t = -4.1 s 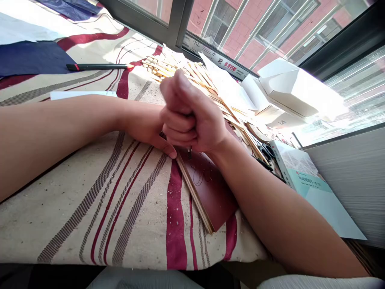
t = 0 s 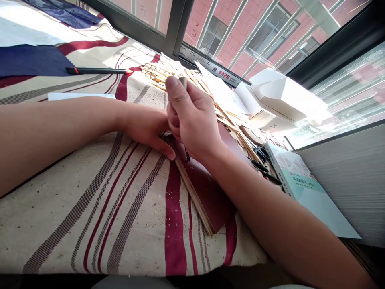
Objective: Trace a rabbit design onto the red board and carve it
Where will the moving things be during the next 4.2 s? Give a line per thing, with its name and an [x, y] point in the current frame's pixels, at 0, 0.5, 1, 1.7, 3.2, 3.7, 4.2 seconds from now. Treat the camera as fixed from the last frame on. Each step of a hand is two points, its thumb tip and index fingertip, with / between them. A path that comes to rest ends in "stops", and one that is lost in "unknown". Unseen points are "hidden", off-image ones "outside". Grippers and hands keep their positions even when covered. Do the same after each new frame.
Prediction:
carving knife: [185, 120] [188, 120] [179, 122] [190, 126] [190, 123] [193, 121] [197, 118]
right hand: [162, 46]/[181, 110] [173, 40]/[186, 109] [153, 46]/[177, 111] [181, 36]/[193, 113] [177, 58]/[192, 112] [171, 60]/[191, 113] [189, 46]/[198, 110]

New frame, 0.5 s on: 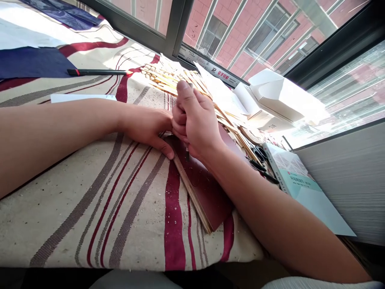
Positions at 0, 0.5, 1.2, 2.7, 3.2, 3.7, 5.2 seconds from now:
carving knife: [188, 121] [179, 123] [189, 127] [189, 124] [192, 122] [196, 120] [197, 116]
left hand: [174, 156]/[180, 149] [175, 158]/[178, 151] [177, 156]/[185, 147] [172, 161]/[183, 151] [178, 156]/[184, 145] [181, 154]/[190, 143] [175, 157]/[186, 145]
right hand: [173, 46]/[185, 111] [154, 51]/[177, 112] [180, 43]/[192, 115] [176, 62]/[191, 113] [171, 64]/[191, 114] [188, 52]/[197, 111] [189, 46]/[198, 97]

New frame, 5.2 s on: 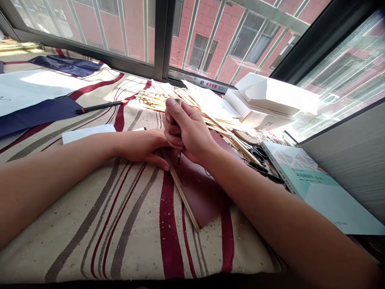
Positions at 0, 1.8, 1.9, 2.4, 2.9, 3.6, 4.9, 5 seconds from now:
red wooden board: [201, 175] [201, 175] [201, 175] [205, 173] [201, 182] [204, 190] [201, 193] [201, 193]
carving knife: [178, 132] [177, 131] [192, 111] [211, 123] [209, 125] [216, 128] [179, 138] [179, 138]
right hand: [158, 83]/[176, 117] [153, 80]/[177, 120] [165, 85]/[186, 112] [198, 124]/[204, 131] [193, 128]/[202, 135] [200, 129]/[211, 134] [164, 82]/[177, 124] [161, 84]/[175, 124]

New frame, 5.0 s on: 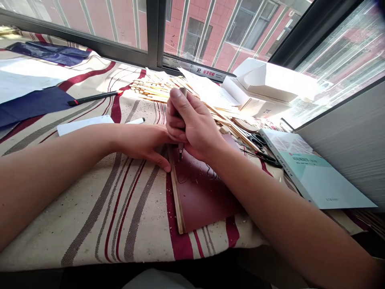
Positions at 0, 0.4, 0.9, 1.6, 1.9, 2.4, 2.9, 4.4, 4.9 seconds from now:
carving knife: [182, 124] [172, 125] [171, 126] [169, 128] [181, 127] [225, 98] [197, 115] [176, 124] [177, 126]
left hand: [171, 170]/[187, 152] [171, 167]/[178, 154] [173, 168]/[182, 152] [171, 166]/[172, 157] [170, 166]/[184, 152] [170, 164]/[190, 137] [171, 172]/[188, 138] [174, 167]/[184, 153] [175, 168]/[183, 150]
right hand: [161, 63]/[176, 110] [150, 71]/[169, 117] unknown

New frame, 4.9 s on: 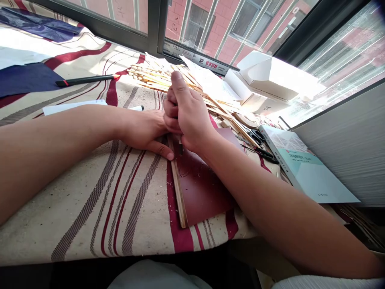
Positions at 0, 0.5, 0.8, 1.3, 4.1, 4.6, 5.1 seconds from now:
carving knife: [182, 114] [182, 116] [182, 118] [225, 106] [183, 113] stops
left hand: [175, 160]/[183, 143] [174, 160]/[179, 145] [173, 160]/[185, 138] [175, 156]/[187, 124] [178, 167]/[188, 136] stops

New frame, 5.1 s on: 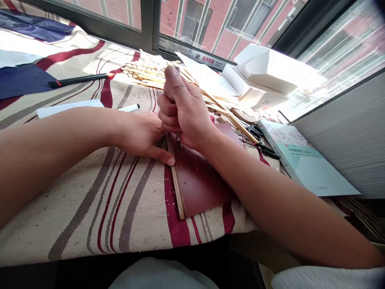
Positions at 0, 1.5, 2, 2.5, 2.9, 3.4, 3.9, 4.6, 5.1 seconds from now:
carving knife: [177, 110] [182, 106] [164, 113] [166, 115] [173, 111] [190, 115] [179, 108] [178, 109] [190, 108]
right hand: [168, 35]/[182, 98] [171, 19]/[185, 98] [112, 37]/[160, 110] [118, 49]/[162, 110] [148, 31]/[172, 104] [197, 46]/[196, 103] [163, 28]/[180, 104] [168, 34]/[180, 104] [195, 5]/[192, 101]

